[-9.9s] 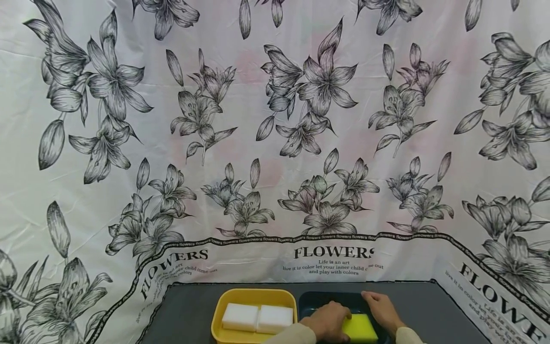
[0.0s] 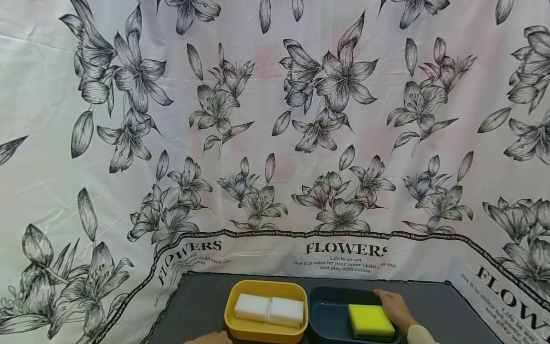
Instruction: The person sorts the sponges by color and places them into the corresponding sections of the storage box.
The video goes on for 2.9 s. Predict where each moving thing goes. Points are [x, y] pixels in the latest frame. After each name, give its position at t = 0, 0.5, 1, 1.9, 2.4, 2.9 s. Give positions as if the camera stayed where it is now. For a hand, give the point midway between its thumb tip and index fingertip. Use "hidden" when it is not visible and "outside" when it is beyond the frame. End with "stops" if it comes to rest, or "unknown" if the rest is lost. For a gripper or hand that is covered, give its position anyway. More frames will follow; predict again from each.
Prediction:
yellow sponge: hidden [259, 340] [293, 325] [330, 312] [334, 319] [336, 324]
left hand: outside [256, 341] [283, 329] [320, 314] [325, 317] [328, 320]

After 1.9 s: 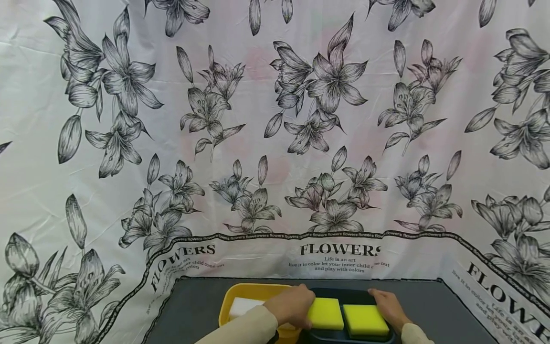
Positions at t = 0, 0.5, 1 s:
yellow sponge: [325, 313] [329, 320] [332, 325]

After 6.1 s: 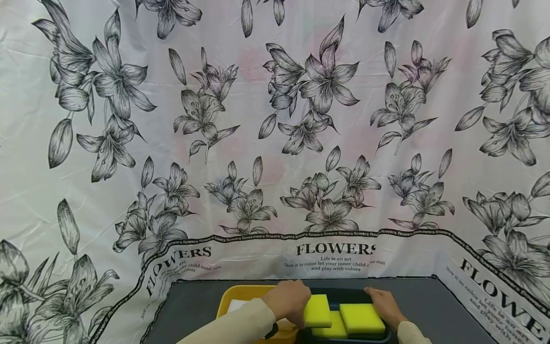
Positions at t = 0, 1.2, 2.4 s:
yellow sponge: [315, 311] [329, 316] [326, 315]
left hand: [308, 314] [321, 319] [312, 287]

